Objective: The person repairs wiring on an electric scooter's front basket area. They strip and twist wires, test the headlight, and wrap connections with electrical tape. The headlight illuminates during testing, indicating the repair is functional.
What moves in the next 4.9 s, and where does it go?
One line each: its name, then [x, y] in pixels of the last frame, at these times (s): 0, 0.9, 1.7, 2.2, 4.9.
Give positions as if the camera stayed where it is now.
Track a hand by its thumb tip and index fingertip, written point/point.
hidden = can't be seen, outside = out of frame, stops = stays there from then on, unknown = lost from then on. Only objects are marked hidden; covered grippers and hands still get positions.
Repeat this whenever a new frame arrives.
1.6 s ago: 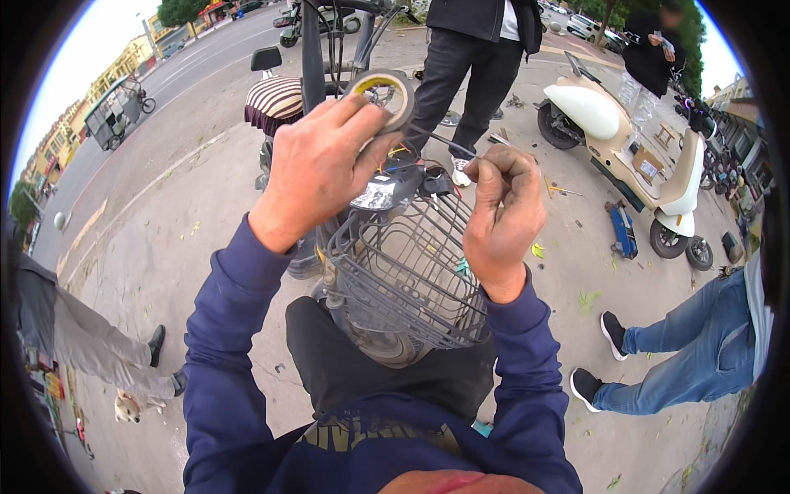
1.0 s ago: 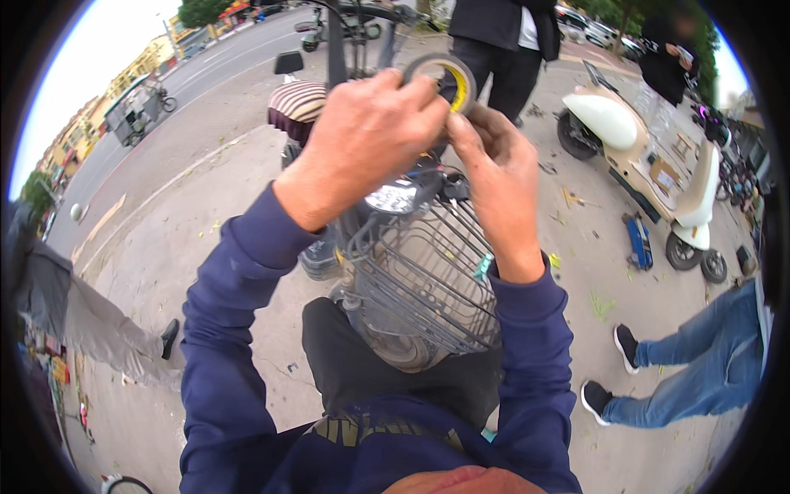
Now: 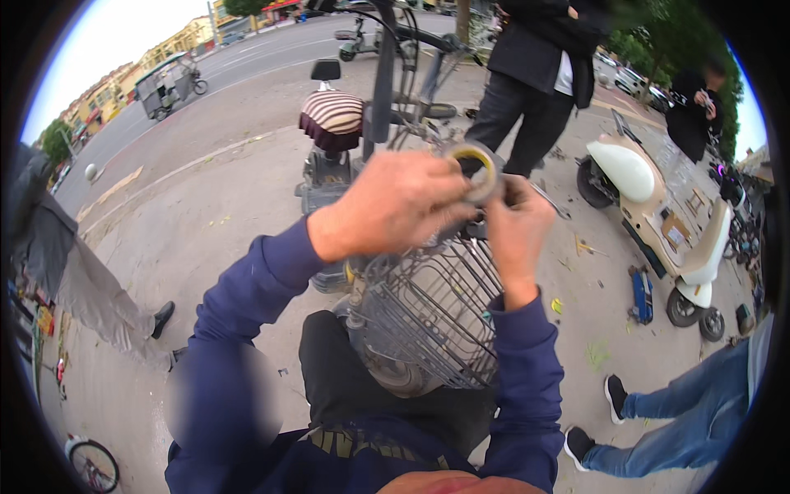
roll of black electrical tape with yellow core: [470, 172] hidden hidden hidden [354, 4]
strip of black electrical tape: hidden [549, 242] [545, 218] [495, 296] [447, 186]
right hand: [497, 179]/[495, 185] [558, 241]/[548, 237] [554, 227]/[554, 201] [495, 280]/[469, 256] [453, 179]/[447, 183]

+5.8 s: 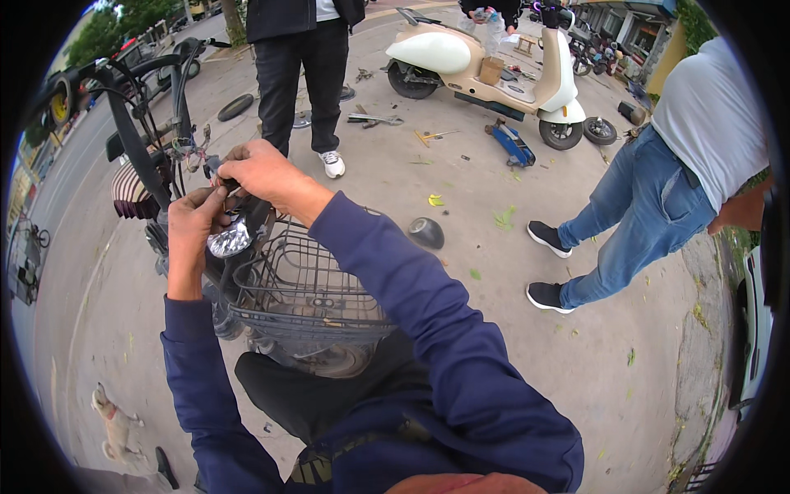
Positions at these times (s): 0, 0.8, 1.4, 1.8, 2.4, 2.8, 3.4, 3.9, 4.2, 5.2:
strip of black electrical tape: [227, 184] [227, 178] [243, 172] [248, 168] [241, 191] [242, 194] [239, 193] [242, 189] stops
right hand: [221, 169]/[221, 178] [224, 164]/[225, 177] [235, 157]/[231, 166] [235, 157]/[235, 162] [237, 185]/[244, 184] [233, 189]/[240, 183] [236, 187]/[239, 187] [238, 183]/[240, 187] [238, 184]/[239, 188] [241, 181]/[250, 179]

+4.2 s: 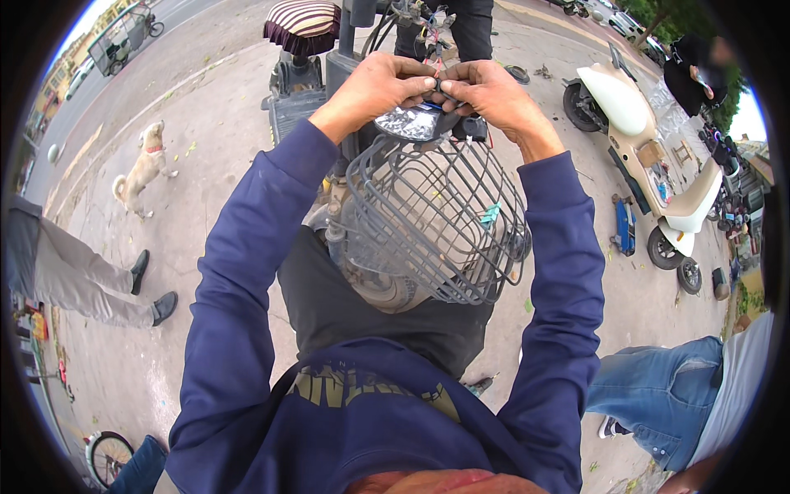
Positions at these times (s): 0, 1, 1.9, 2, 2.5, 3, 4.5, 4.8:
right hand: [442, 85]/[435, 87] [445, 84]/[449, 88] [430, 75]/[444, 87] [433, 75]/[445, 85] [437, 70]/[441, 79] [438, 71]/[443, 85] [433, 69]/[437, 83] [437, 76]/[441, 88]

